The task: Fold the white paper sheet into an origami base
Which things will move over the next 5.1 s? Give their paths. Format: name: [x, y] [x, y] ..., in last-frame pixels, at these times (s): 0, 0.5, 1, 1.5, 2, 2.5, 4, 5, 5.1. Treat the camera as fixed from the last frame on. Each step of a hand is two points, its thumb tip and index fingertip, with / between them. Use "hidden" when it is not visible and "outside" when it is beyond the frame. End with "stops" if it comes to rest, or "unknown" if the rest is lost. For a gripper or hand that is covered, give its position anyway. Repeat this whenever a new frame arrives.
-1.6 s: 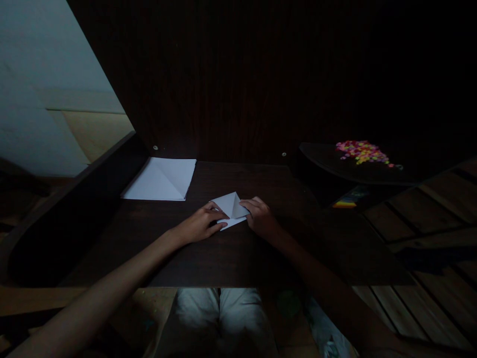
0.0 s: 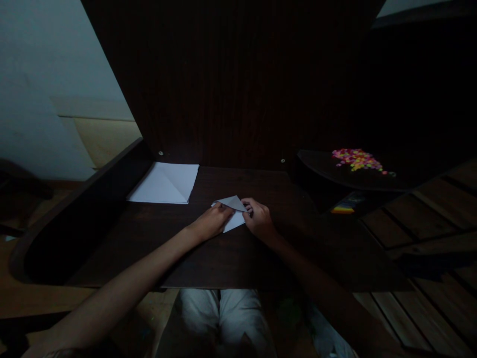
left hand: [228, 217]/[234, 215] [227, 221]/[235, 217] [232, 218]/[235, 218] [233, 222]/[230, 227] [222, 242]/[234, 226] [214, 255]/[227, 238] [232, 233]/[235, 207] [238, 217]/[240, 200] [238, 216]/[240, 200]
right hand: [246, 212]/[240, 203] [246, 214]/[239, 205] [247, 214]/[239, 207] [247, 215]/[237, 209] [247, 216]/[236, 208] [245, 217]/[229, 200] [240, 218]/[234, 202] [244, 211]/[238, 199] [244, 211]/[238, 198]

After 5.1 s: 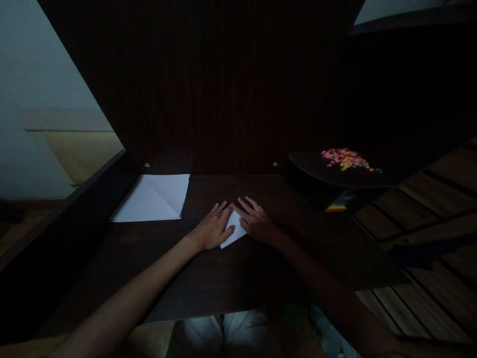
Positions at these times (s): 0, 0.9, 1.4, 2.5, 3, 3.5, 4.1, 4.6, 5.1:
small folded white origami paper: [233, 228] [235, 228] [235, 228] [232, 219] [232, 222] [235, 228] [240, 203] [241, 209] [233, 219]
left hand: [235, 227]/[235, 209] [234, 219]/[236, 206] [233, 219]/[232, 205] [229, 209]/[226, 206] [228, 215]/[224, 215] [231, 213]/[228, 220] [224, 212]/[233, 203] [232, 222]/[243, 214] [230, 211]/[228, 216]
right hand: [241, 220]/[233, 207] [252, 233]/[249, 234] [245, 219]/[241, 218] [244, 213]/[243, 218] [246, 213]/[247, 221] [248, 211]/[249, 218] [254, 207]/[250, 199] [245, 223]/[238, 224] [252, 208]/[250, 211]

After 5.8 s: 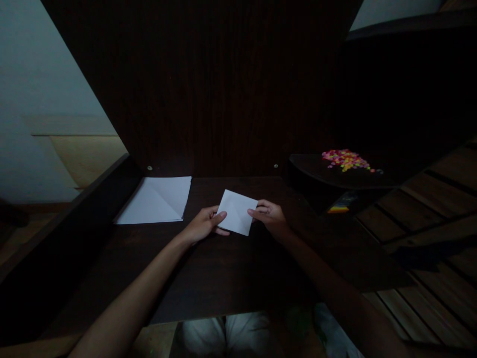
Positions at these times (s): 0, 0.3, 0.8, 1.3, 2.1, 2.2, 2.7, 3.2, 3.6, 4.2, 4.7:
small folded white origami paper: [236, 212] [234, 216] [232, 219] [234, 223] [235, 223] [234, 223] [233, 221] [231, 222] [233, 222] stops
left hand: [231, 214]/[233, 216] [230, 219]/[231, 220] [220, 216]/[219, 207] [234, 232]/[238, 223] [236, 235]/[238, 220] [231, 233]/[237, 219] [223, 229]/[234, 225] [228, 237]/[229, 230] [230, 232]/[228, 231] [230, 233]/[224, 236] [233, 241]/[235, 240]
right hand: [247, 212]/[252, 211] [249, 209]/[251, 210] [247, 215]/[249, 214] [247, 226]/[232, 213] [244, 217]/[232, 207] [246, 221]/[235, 210] [250, 237]/[242, 228] [245, 238]/[244, 230] [242, 223]/[243, 227] [241, 223]/[243, 227] [245, 218]/[249, 221]

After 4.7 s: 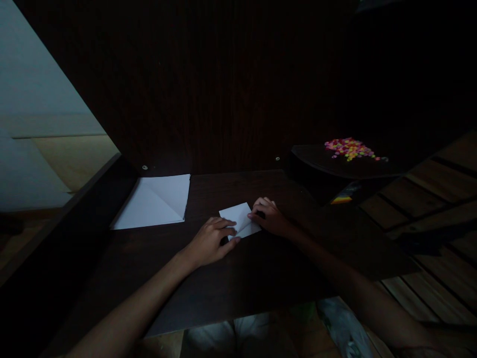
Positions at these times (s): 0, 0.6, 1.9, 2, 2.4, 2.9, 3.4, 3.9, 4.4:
left hand: [238, 239]/[240, 238] [239, 234]/[239, 226] [238, 239]/[235, 215] [238, 239]/[234, 215] [239, 240]/[234, 212] [238, 240]/[235, 217] [238, 240]/[234, 217] unknown
right hand: [248, 214]/[252, 218] [244, 211]/[244, 213] [247, 222]/[237, 215] [245, 226]/[235, 214] [238, 224]/[232, 211] [236, 224]/[231, 212] stops

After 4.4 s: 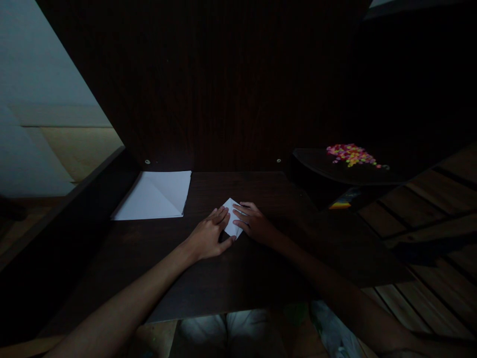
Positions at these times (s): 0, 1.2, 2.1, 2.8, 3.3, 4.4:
left hand: [234, 239]/[234, 216] [229, 240]/[237, 213] [237, 238]/[235, 212] [238, 233]/[236, 212] [237, 236]/[236, 212] [236, 249]/[237, 213]
right hand: [234, 223]/[230, 214] [235, 235]/[230, 215] [236, 231]/[230, 214] [236, 231]/[229, 214] [236, 231]/[230, 214] [234, 238]/[230, 213]

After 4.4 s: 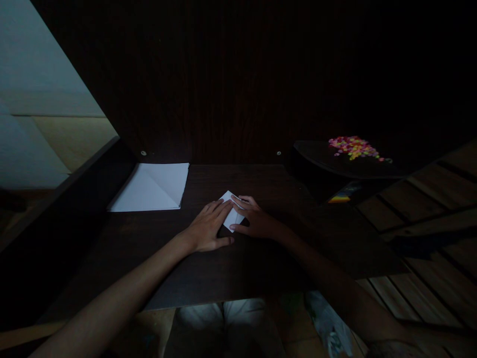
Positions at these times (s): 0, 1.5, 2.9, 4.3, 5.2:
left hand: [233, 241]/[235, 206] [233, 242]/[235, 206] [232, 232]/[232, 207] [235, 223]/[236, 220] [236, 224]/[238, 214]
right hand: [232, 231]/[228, 206] [231, 233]/[229, 205] [230, 234]/[229, 204] [239, 199]/[235, 195] [241, 199]/[239, 201]

